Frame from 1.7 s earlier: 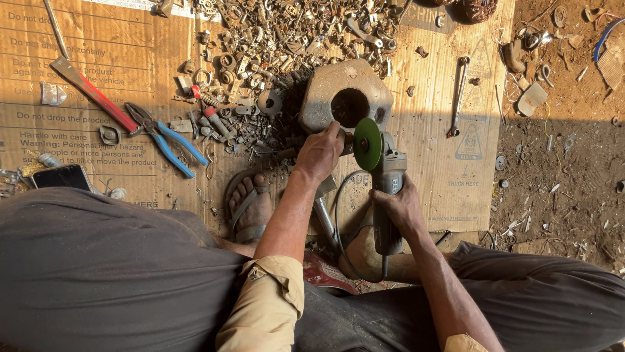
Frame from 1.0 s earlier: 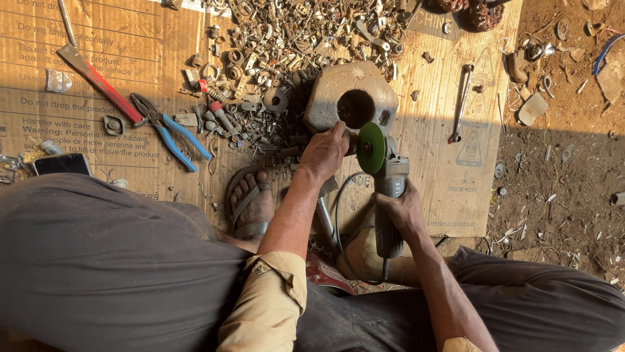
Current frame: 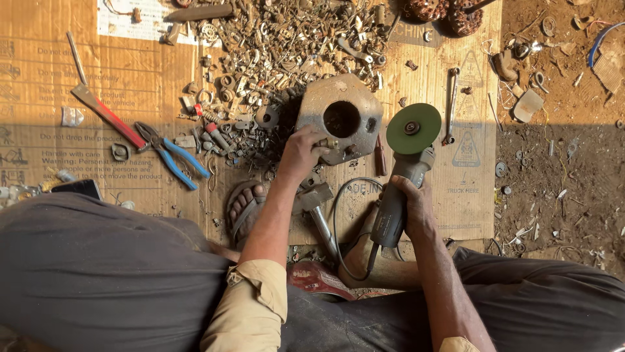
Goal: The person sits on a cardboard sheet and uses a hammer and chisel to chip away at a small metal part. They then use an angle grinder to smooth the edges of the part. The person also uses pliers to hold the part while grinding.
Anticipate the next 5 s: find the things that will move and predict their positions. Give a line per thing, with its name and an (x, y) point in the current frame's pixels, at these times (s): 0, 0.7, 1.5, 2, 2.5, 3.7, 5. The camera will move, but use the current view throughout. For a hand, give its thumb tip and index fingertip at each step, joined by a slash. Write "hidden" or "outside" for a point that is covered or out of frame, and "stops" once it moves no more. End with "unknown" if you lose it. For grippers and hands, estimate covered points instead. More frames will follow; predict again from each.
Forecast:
angle grinder with green disc: (402, 178) (417, 183) (408, 184) (420, 181) (428, 175) (424, 181) (427, 182)
round metal fitting: (330, 145) (351, 147) hidden hidden hidden hidden hidden
small metal nut piece: (351, 150) (351, 150) (351, 150) (351, 150) (350, 153) hidden (329, 162)
left hand: (332, 143)/(335, 128) (354, 158)/(360, 133) (5, 44)/(8, 24) (296, 119)/(291, 114) (354, 158)/(349, 145) (344, 154)/(345, 150) (388, 214)/(399, 176)
right hand: (395, 179)/(398, 174) (399, 177)/(402, 170) (398, 173)/(393, 172) (405, 175)/(402, 173) (409, 172)/(405, 171) (399, 176)/(405, 172) (406, 174)/(405, 171)

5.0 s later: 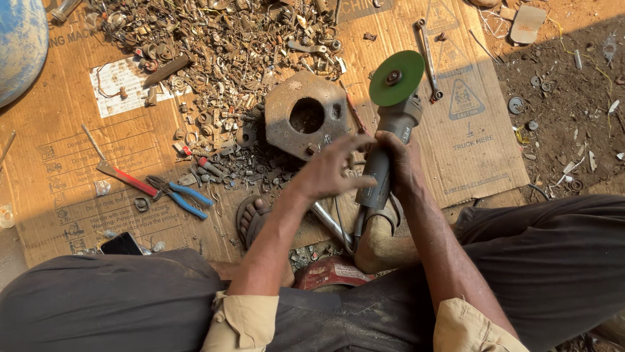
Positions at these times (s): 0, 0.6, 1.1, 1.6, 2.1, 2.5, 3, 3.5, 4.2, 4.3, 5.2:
angle grinder with green disc: (390, 135) (409, 139) (406, 118) (405, 122) (419, 144) (442, 131) (451, 116) (426, 125) stops
small metal nut piece: (311, 149) (311, 149) (311, 149) (311, 149) (311, 149) (311, 149) (311, 149) (311, 149) (339, 120) (339, 113) (338, 112)
left hand: (372, 182)/(372, 139) (390, 210)/(405, 154) (399, 189)/(387, 173) (394, 198)/(384, 176) (378, 203)/(373, 200) (325, 181)/(322, 159) (171, 145)/(150, 118) (186, 196)/(188, 158) (175, 216)/(177, 178) (179, 215)/(182, 174) (191, 213)/(194, 172)
right hand: (381, 134)/(385, 132) (409, 125)/(400, 129) (398, 127)/(394, 126) (397, 129)/(409, 129) (404, 143)/(437, 145) (423, 138)/(451, 127) (435, 140)/(479, 124) (342, 143)/(347, 132) (328, 124)/(333, 115) (331, 115)/(336, 107) (334, 116)/(332, 108)

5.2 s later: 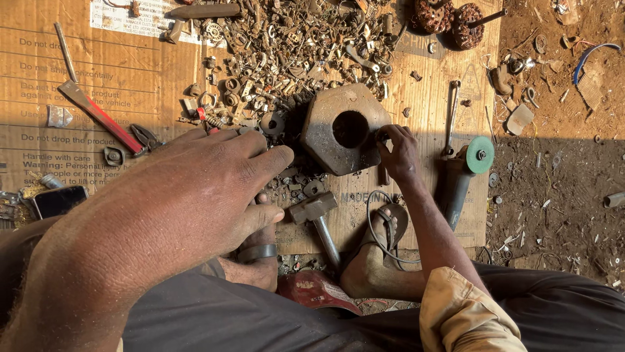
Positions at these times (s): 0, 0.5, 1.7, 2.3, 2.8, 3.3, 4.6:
left hand: (271, 217)/(271, 162) (274, 218)/(274, 165) (274, 222)/(273, 168) (274, 220)/(276, 168) (275, 222)/(276, 174) (274, 221)/(274, 168) (276, 220)/(267, 169)

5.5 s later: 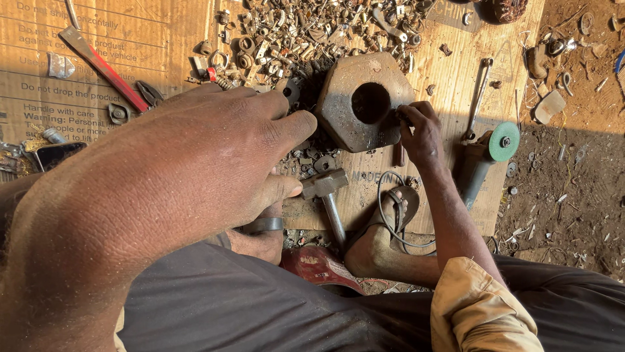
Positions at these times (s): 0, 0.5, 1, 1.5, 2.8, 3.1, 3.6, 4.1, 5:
steel-handled hammer: (330, 202) (330, 202) (330, 202) (325, 208) outside (522, 116) (429, 149) (579, 181) (335, 206)
left hand: (293, 194)/(280, 147) (294, 198)/(282, 147) (298, 193)/(289, 139) (283, 192)/(280, 127) (260, 194)/(281, 121) (268, 211)/(274, 130) (259, 221)/(268, 131) (277, 208)/(281, 144) (245, 226)/(258, 147)
right hand: (395, 116)/(395, 102) (394, 114)/(395, 102) (402, 121)/(411, 100) (313, 219)/(334, 202) (558, 156)/(538, 166) (463, 143)/(458, 148) (411, 163)/(408, 172) (572, 191)/(534, 180) (327, 213)/(336, 225)

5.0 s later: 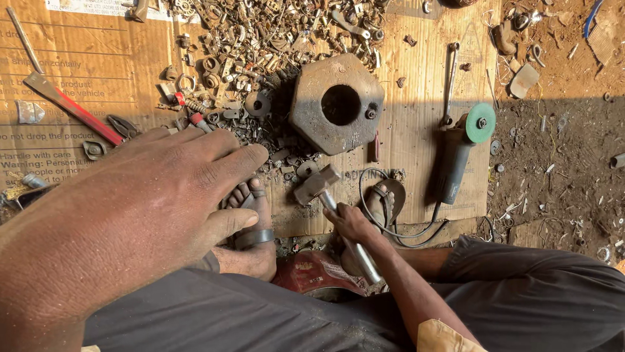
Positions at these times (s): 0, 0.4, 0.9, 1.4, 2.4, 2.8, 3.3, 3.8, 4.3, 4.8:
red-handled screwdriver: (375, 146) (375, 146) (375, 146) (379, 148) (401, 123) (379, 139) (399, 151) (397, 135) (383, 154) (406, 131)
left hand: (243, 230)/(246, 164) (248, 223)/(249, 152) (250, 210)/(248, 149) (257, 208)/(250, 150) (250, 216)/(248, 153) (261, 205)/(265, 133) (270, 206)/(268, 147) (275, 211)/(275, 153) (281, 193)/(277, 141) (278, 234)/(278, 161)
right hand: (323, 211)/(334, 221) (370, 130)/(379, 119) (363, 111)/(369, 103) (367, 147)/(380, 129) (414, 133)/(410, 131) (386, 156)/(385, 148) (403, 163)/(402, 148) (404, 142)/(398, 136) (393, 167)/(389, 150) (414, 139)/(406, 134)

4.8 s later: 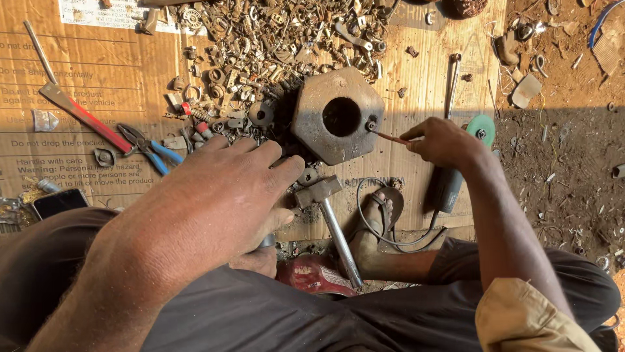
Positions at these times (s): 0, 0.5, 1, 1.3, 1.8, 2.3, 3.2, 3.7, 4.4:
red-handled screwdriver: (399, 141) (364, 177) (390, 158) (386, 155) (379, 161) (436, 128) (408, 98) stops
red flat chisel: (86, 117) (86, 117) (86, 117) (86, 117) (86, 117) (86, 117) (84, 113) (222, 104) (353, 163)
left hand: (273, 240)/(275, 176) (293, 215)/(297, 159) (266, 213)/(266, 163) (271, 224)/(273, 168) (284, 232)/(290, 162) (180, 154)/(186, 125) (123, 127)/(98, 136) (224, 111)/(223, 98) (339, 176)/(351, 159)
right hand: (405, 151)/(398, 145) (354, 189)/(357, 186) (399, 158)/(385, 165) (389, 157)/(385, 169) (379, 167)/(373, 176) (443, 147)/(444, 158) (405, 161)/(402, 144) (384, 184)/(379, 167) (309, 222)/(327, 201)

